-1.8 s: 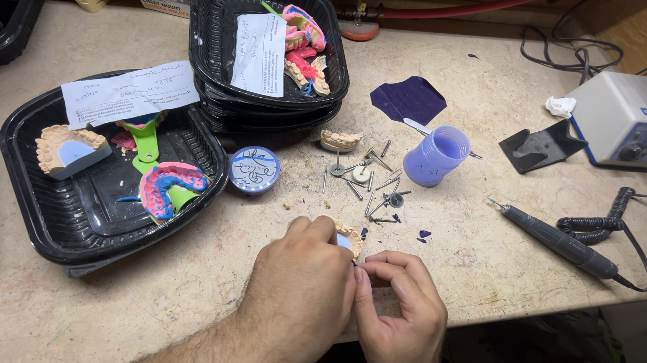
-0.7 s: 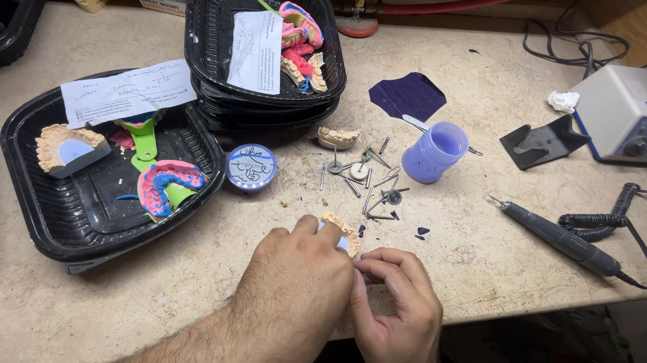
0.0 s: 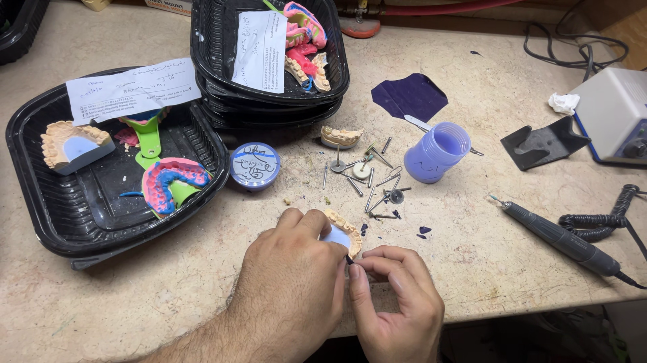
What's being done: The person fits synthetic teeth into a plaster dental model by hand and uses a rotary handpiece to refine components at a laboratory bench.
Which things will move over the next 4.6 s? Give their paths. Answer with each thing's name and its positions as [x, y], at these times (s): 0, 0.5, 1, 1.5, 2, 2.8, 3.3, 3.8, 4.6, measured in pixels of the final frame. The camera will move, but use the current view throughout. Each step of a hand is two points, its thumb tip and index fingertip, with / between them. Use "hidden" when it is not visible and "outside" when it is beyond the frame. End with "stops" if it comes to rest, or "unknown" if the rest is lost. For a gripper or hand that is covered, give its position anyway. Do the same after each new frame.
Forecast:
plaster dental model with blue triangular base: [341, 235] [341, 234] [348, 231] [339, 236] [337, 239] [350, 234] [326, 245] [321, 242] [319, 237]
small strip of dark articulating paper: [350, 259] [349, 258] [349, 258] [349, 257] [345, 261] hidden hidden hidden [327, 262]
left hand: [337, 275]/[331, 271] [334, 275]/[330, 256] [333, 285]/[329, 266] [333, 283]/[337, 259] [337, 274]/[333, 257] [338, 290]/[330, 266] [318, 281]/[322, 261] [305, 281]/[308, 265] [310, 287]/[321, 249]

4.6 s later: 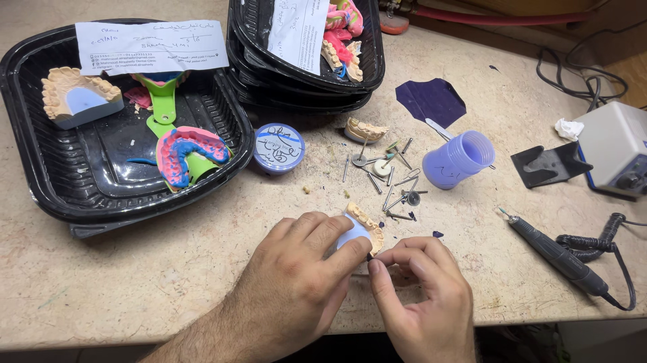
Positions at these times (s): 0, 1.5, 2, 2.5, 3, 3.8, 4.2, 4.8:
plaster dental model with blue triangular base: [359, 231] [359, 228] [369, 235] [365, 227] [361, 226] [366, 227] [372, 229] [374, 230]
small strip of dark articulating paper: [369, 258] [371, 268] [378, 301] [359, 245] stops
left hand: [347, 282]/[364, 244] [344, 286]/[357, 254] [357, 314]/[369, 296] [348, 264]/[348, 246] [346, 265]/[344, 248] [348, 265]/[348, 251] [348, 269]/[348, 252] [354, 264]/[350, 246]
right hand: [376, 266]/[381, 259] [385, 276]/[388, 278] [414, 317]/[393, 294] [370, 267]/[368, 246] [367, 260]/[370, 248] [372, 265]/[375, 249] [383, 276]/[377, 246] [384, 264]/[383, 239]

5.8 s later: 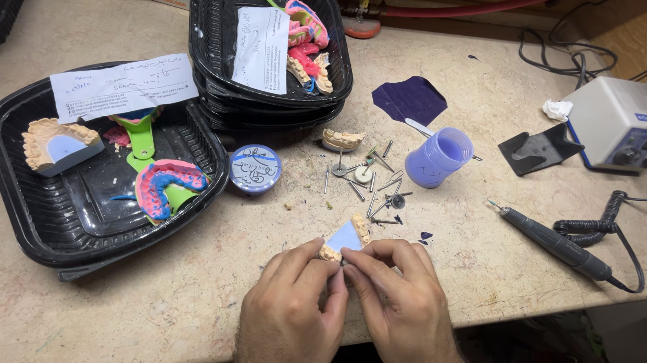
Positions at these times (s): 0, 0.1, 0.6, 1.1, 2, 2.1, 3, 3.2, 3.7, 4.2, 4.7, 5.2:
plaster dental model with blue triangular base: [346, 239] [346, 238] [347, 239] [349, 239] [348, 239] [348, 239] [349, 239] [350, 239] [350, 240] [354, 241] [361, 240] [361, 236]
right hand: [350, 273]/[347, 249] [350, 274]/[345, 248] [353, 271]/[355, 251] [360, 278]/[354, 255] [351, 268]/[358, 255] [353, 272]/[359, 253] [350, 275]/[354, 255] [350, 275]/[354, 253] [351, 277]/[355, 252] [358, 279]/[361, 257] [362, 280]/[372, 258] [353, 272]/[364, 248]

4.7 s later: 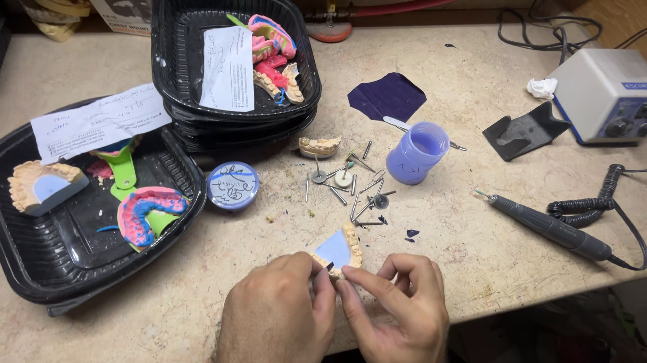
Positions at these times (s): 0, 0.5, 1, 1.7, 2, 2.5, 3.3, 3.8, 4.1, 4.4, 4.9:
left hand: [325, 281]/[314, 279] [322, 279]/[316, 273] [323, 279]/[319, 265] [321, 292]/[318, 272] [324, 293]/[319, 276] stops

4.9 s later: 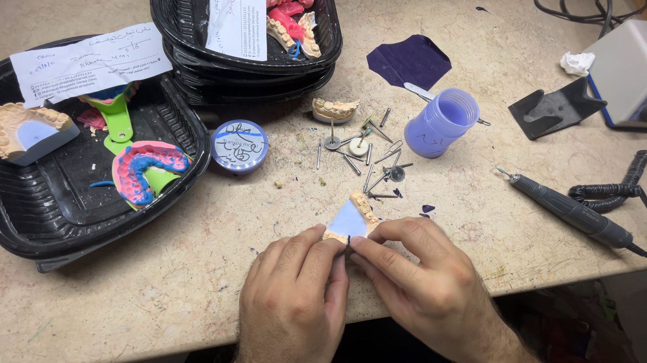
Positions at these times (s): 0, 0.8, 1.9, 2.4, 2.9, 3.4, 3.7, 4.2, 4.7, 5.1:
plaster dental model with blue triangular base: [350, 221] [351, 219] [349, 215] [347, 212] [351, 213] stops
small strip of dark articulating paper: [348, 241] [348, 241] [347, 237] [349, 233] [346, 236] [348, 234] [346, 234] [347, 233] [303, 195] [268, 166]
left hand: [340, 262]/[334, 243] [340, 261]/[334, 239] [340, 259]/[333, 235] [341, 258]/[334, 237] [338, 252]/[330, 234] [347, 254]/[337, 238] [345, 250]/[339, 233] [348, 247]/[342, 233] [340, 247]/[332, 233] [274, 222]/[251, 206]
right hand: [364, 264]/[357, 238] [352, 257]/[357, 241] [363, 251]/[362, 220] [358, 240]/[361, 226] [359, 252]/[362, 229] [363, 253]/[359, 227] [366, 253]/[358, 224] [361, 254]/[359, 224] [362, 247]/[360, 222] [362, 249]/[365, 231]

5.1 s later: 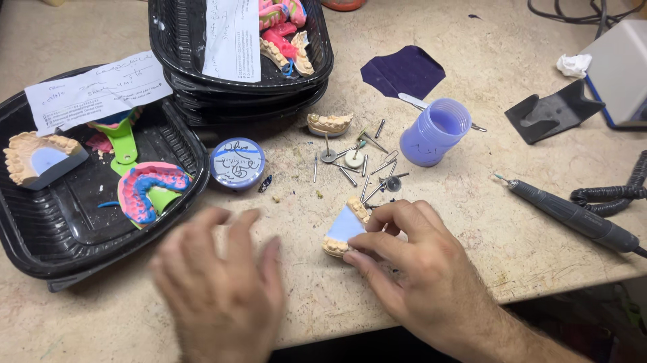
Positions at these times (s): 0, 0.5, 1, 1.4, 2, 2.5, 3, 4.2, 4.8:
small synthetic tooth crown: hidden hidden hidden hidden hidden [376, 204] [363, 191] [354, 178] [355, 177]
dark gray rotary handpiece: [573, 216] [573, 216] [573, 216] [573, 216] [573, 216] [573, 216] [573, 216] [440, 179] [439, 183]
left hand: [271, 242]/[248, 228] [324, 262]/[328, 230] [322, 263]/[326, 233] [318, 268]/[326, 232] [319, 263]/[330, 232] [357, 219]/[373, 182] [356, 194]/[361, 181] [346, 187]/[349, 168] [351, 188]/[352, 167]
right hand: [356, 265]/[359, 247] [353, 260]/[363, 254] [349, 264]/[356, 248] [352, 262]/[354, 250] [353, 258]/[361, 245] [392, 209]/[364, 198] [460, 182]/[476, 156] [360, 209]/[403, 189] [364, 212]/[408, 197]

